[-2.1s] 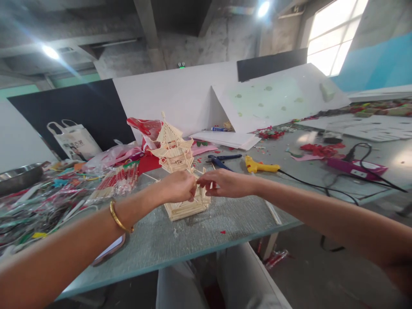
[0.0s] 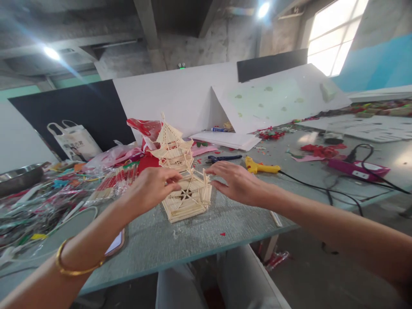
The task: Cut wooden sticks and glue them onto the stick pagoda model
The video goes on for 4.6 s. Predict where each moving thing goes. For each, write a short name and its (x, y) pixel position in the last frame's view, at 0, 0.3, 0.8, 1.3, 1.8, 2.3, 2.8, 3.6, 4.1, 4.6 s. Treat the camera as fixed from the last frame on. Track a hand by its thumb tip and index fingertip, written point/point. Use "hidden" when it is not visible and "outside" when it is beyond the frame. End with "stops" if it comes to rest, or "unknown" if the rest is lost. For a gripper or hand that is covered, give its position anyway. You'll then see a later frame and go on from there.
left hand: (180, 186)/(182, 182) (162, 205)/(158, 194) (167, 206)/(167, 200) (168, 204)/(168, 199) (158, 202)/(160, 198) (165, 201)/(166, 195) (167, 200)/(168, 197) (123, 232)/(128, 245) (144, 228)/(147, 229) (143, 223)/(147, 238)
right hand: (212, 182)/(204, 175) (217, 186)/(210, 183) (206, 191)/(201, 193) (202, 191)/(197, 194) (191, 203)/(192, 203) (177, 204)/(181, 205) (178, 204)/(182, 205) (226, 203)/(219, 199) (220, 218)/(229, 229) (219, 216)/(232, 222)

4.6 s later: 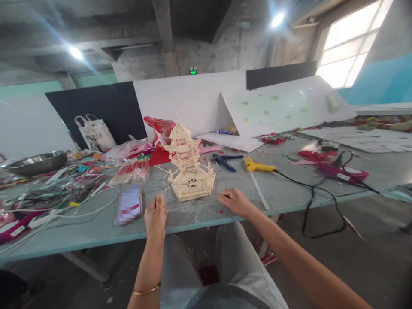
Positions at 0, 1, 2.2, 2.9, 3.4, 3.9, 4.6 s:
left hand: (162, 195)/(164, 208) (167, 199)/(166, 200) (172, 193)/(174, 187) (161, 180)/(160, 177) (169, 201)/(168, 198) (173, 197)/(175, 195) (173, 178)/(174, 180)
right hand: (220, 198)/(230, 203) (221, 195)/(222, 201) (214, 191)/(207, 182) (223, 190)/(219, 184) unknown

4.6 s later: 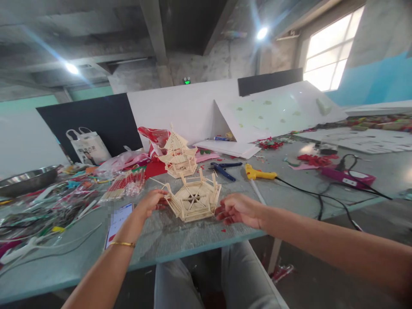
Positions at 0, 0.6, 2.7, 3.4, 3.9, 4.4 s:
right hand: (228, 212)/(220, 207) (222, 219)/(214, 207) (199, 142)/(201, 148) (181, 134)/(185, 137) (173, 131)/(178, 132) (178, 127)/(183, 132)

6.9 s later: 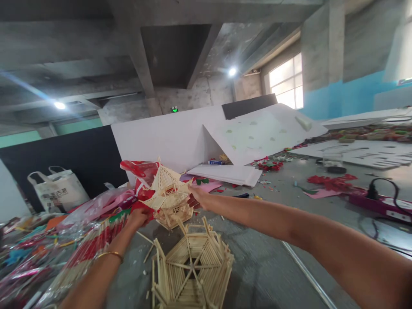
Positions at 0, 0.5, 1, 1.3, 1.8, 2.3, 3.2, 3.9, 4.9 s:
left hand: (152, 211)/(151, 213) (112, 221)/(115, 217) outside outside outside outside outside outside (150, 235)/(149, 228)
right hand: (189, 184)/(187, 198) (210, 170)/(212, 178) outside (250, 302)/outside outside outside outside outside outside

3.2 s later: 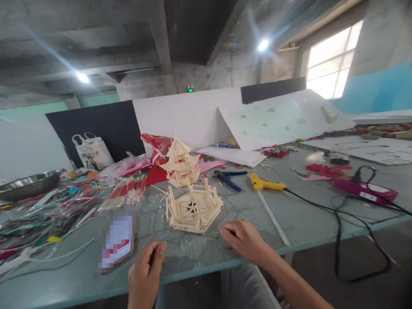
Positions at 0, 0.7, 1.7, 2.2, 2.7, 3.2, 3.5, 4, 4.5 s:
long thin wooden stick: (159, 190) (159, 190) (159, 190) (179, 192) (204, 195) (234, 198) (249, 209) (237, 204) (233, 199)
left hand: (165, 245)/(163, 256) (158, 245)/(163, 246) (166, 187)/(165, 183) (169, 192)/(169, 188) (155, 171)/(158, 171) (170, 192)/(177, 184) (155, 182)/(158, 187) (169, 189)/(171, 193) (171, 191)/(172, 197)
right hand: (222, 230)/(236, 243) (221, 227)/(236, 238) (221, 231)/(233, 242) (220, 229)/(233, 240) (228, 212)/(229, 223) (253, 216)/(246, 220) (249, 221)/(246, 230) (232, 206)/(233, 216) (231, 202)/(233, 210)

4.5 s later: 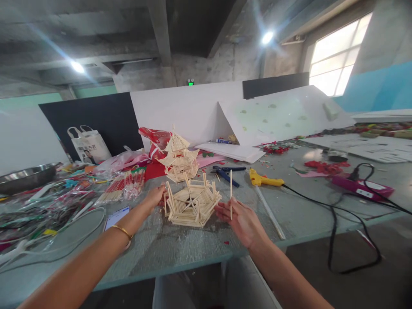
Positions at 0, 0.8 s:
long thin wooden stick: (231, 195) (238, 184)
right hand: (229, 198)/(230, 205) (236, 188)/(235, 195)

